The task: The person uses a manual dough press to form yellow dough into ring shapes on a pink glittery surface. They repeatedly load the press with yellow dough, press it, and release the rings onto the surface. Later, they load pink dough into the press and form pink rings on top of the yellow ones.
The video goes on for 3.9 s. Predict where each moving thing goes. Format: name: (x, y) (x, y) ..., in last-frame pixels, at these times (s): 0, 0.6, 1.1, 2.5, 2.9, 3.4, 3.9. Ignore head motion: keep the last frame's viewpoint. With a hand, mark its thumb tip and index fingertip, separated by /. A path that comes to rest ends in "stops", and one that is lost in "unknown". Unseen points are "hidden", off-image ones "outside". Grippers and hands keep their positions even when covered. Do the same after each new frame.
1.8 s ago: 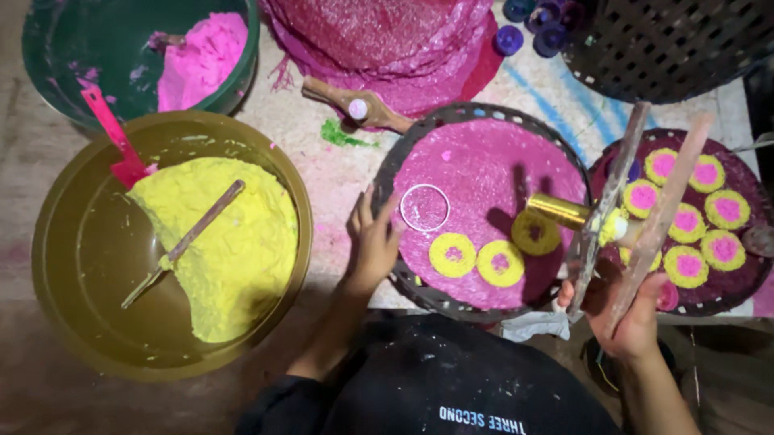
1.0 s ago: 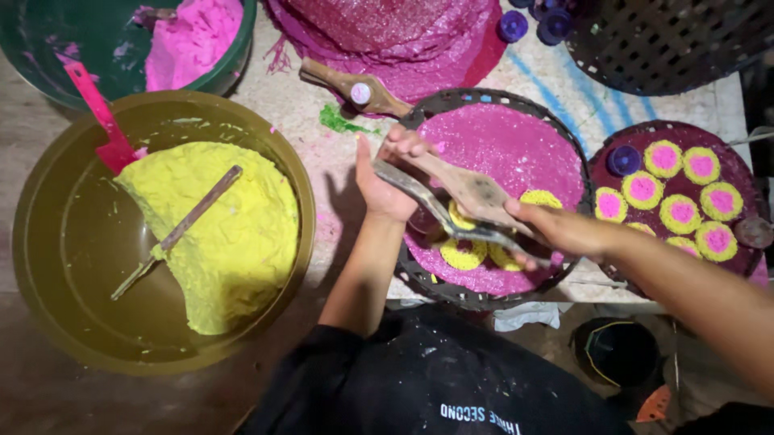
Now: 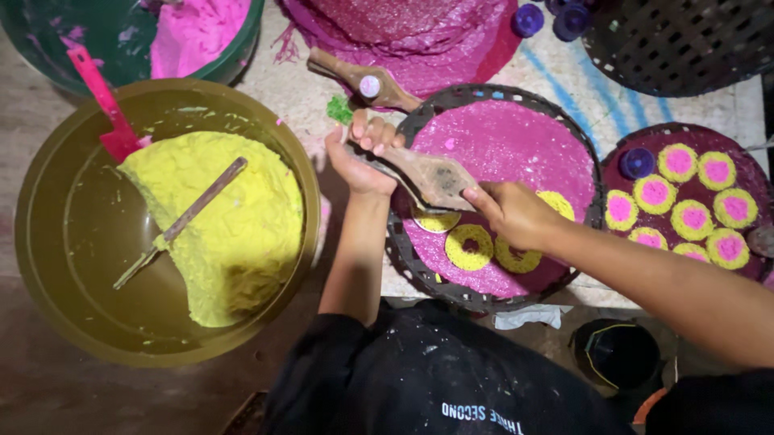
wooden dough press with brass barrel: (429, 181) (481, 150) (565, 179) (212, 386) outside outside outside
white plastic ring mold: (435, 211) (435, 211) (448, 207) (422, 154) stops
wooden-handled dough spatula: (185, 220) (185, 220) (185, 220) (185, 220) (185, 220) (221, 201) (257, 181)
left hand: (337, 128)/(356, 138) (401, 144)/(413, 125) (440, 234)/(437, 165) (198, 389)/(220, 354) (55, 362)/(53, 341) (27, 358)/outside (9, 360)/outside
right hand: (467, 191)/(473, 201) (528, 167)/(531, 179) (617, 221)/(561, 226) (356, 427)/(359, 371) outside (120, 233)/(109, 227) (195, 233)/(187, 223)

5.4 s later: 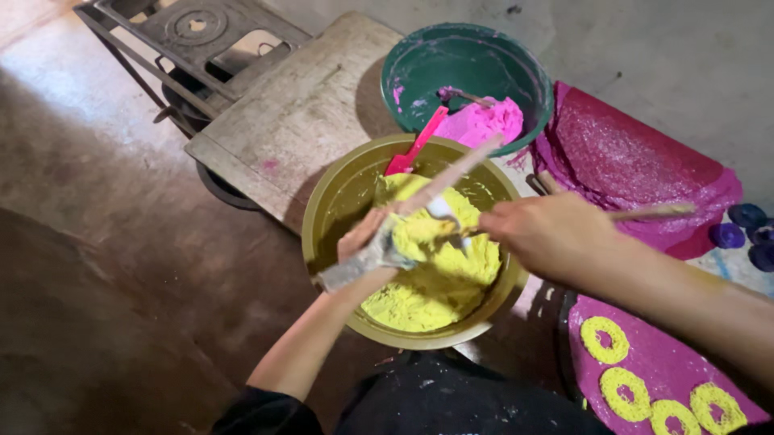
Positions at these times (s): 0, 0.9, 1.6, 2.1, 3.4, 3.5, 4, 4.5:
wooden dough press with brass barrel: (393, 230) (366, 191) (419, 233) (389, 236) (400, 238) (391, 241) (384, 243) (355, 197)
wooden-handled dough spatula: (562, 221) (457, 275) (475, 251) (551, 251) (507, 261) (512, 263) (509, 267) (426, 261)
left hand: (406, 237)/(398, 205) (388, 214)/(368, 175) (401, 228)/(401, 195) (404, 255)/(400, 221) (400, 249)/(407, 205) (395, 242)/(396, 202) (390, 247)/(392, 203) (383, 210)/(365, 178)
right hand: (503, 237)/(497, 232) (464, 285)/(449, 258) (471, 259)/(479, 267) (521, 270)/(512, 259) (446, 267)/(443, 253) (467, 275)/(463, 263) (457, 278)/(449, 264) (437, 275)/(421, 245)

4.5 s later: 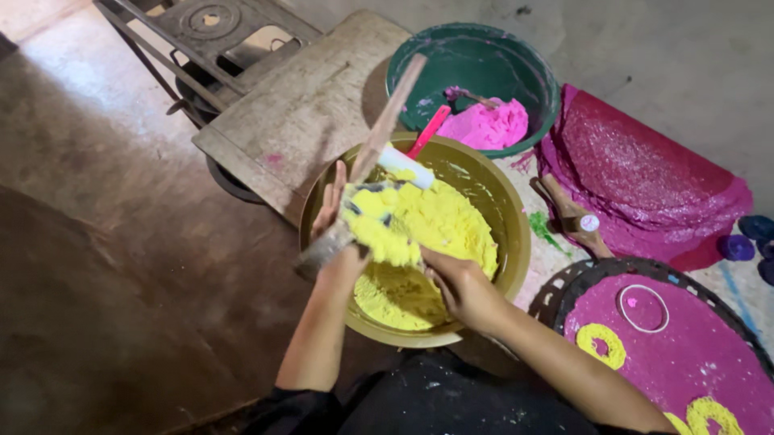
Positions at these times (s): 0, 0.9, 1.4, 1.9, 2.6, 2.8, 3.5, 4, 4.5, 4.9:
wooden dough press with brass barrel: (357, 193) (421, 209) (633, 396) (698, 419) outside outside outside outside outside (640, 412)
white plastic ring mold: (643, 308) (643, 308) (643, 308) (643, 308) (643, 308) (643, 308) (619, 331) (615, 332) (608, 354) (597, 352)
round woven tray with glittery pink liner: (663, 356) (663, 356) (663, 356) (663, 356) (665, 377) (679, 370) (642, 368) stops
wooden-handled dough spatula: (423, 260) (405, 265) stops
left hand: (384, 207)/(367, 175) (413, 267)/(422, 238) (591, 412)/(605, 375) (641, 429)/(669, 407) (546, 327)/(545, 307) (556, 358)/(543, 311) (598, 333)/(597, 328) (593, 316)/(597, 297) (593, 336)/(596, 324) (644, 287)/(707, 292)
right hand: (434, 273)/(419, 243) (483, 252)/(488, 189) outside outside outside outside outside outside outside outside

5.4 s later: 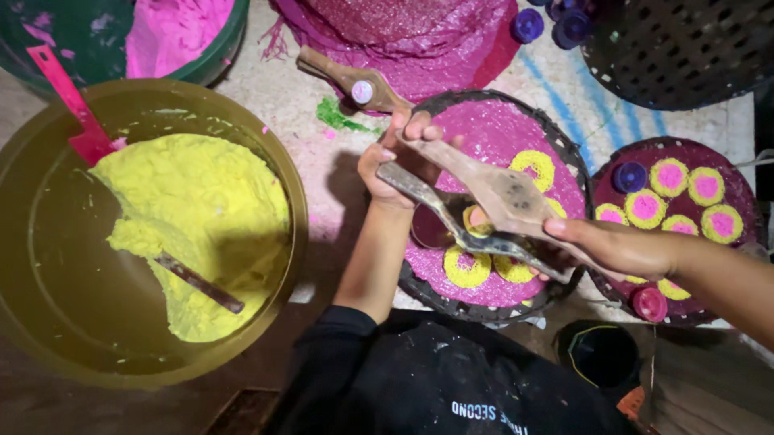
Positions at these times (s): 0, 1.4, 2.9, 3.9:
wooden dough press with brass barrel: (490, 211) (441, 200) (582, 243) (529, 180)
left hand: (385, 156)/(398, 127) (343, 129)/(363, 132) (524, 150)/(561, 135) (451, 111)/(463, 120)
right hand: (552, 221)/(532, 247) (484, 217)/(498, 257) (650, 284)/(586, 279) (565, 201)/(575, 210)

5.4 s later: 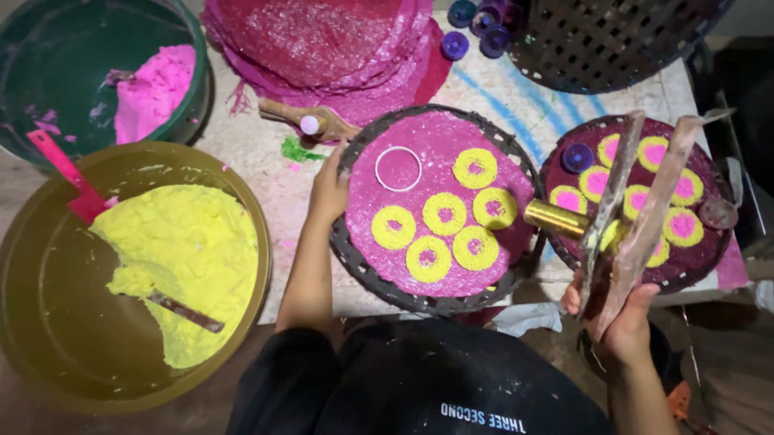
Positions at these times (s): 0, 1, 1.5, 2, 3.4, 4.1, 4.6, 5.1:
wooden dough press with brass barrel: (617, 230) (495, 217) (383, 206) (393, 203) (623, 231) (377, 387) outside outside
white plastic ring mold: (398, 168) (387, 230) (382, 233) (382, 233) (415, 178) (399, 181) stops
round woven tray with glittery pink liner: (435, 208) (426, 194) stops
left hand: (351, 173)/(344, 141) (381, 243)/(381, 217) (273, 174)/(302, 184) (298, 173)/(319, 185) (415, 208)/(406, 142) outside/(434, 391) outside outside
right hand: (661, 290)/(583, 270) (543, 247)/(499, 270) (421, 203)/(444, 231) (423, 206)/(446, 219) (650, 283)/(586, 281) (442, 430)/(441, 353) outside outside

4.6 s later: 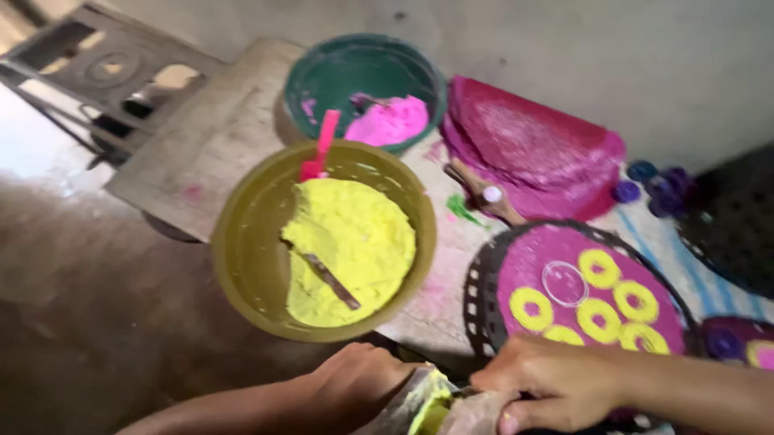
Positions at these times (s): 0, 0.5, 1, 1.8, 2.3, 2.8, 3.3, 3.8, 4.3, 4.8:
wooden dough press with brass barrel: (441, 408) (269, 251) (199, 222) (291, 237) (255, 191) (259, 185) (273, 199) (302, 243) (298, 239) (294, 226)
wooden-handled dough spatula: (324, 275) (324, 275) (312, 231) (382, 226) (313, 196) (347, 225) (364, 216) (393, 231) (388, 237) (376, 224)
left hand: (414, 399)/(425, 389) (264, 290)/(275, 284) (227, 241)/(198, 220) (316, 245)/(310, 222) (265, 203)/(240, 175) (281, 198)/(251, 168) (280, 201)/(236, 166) (313, 253)/(310, 230) (300, 249)/(298, 211) (310, 244)/(302, 204)
right hand: (504, 433)/(509, 411) (350, 171)/(327, 153) (328, 239)/(331, 237) (341, 236)/(332, 228) (345, 223)/(324, 194) (357, 239)/(350, 217) (364, 228)/(344, 207) (348, 253)/(332, 241) (341, 248)/(331, 234) (330, 235)/(323, 222)

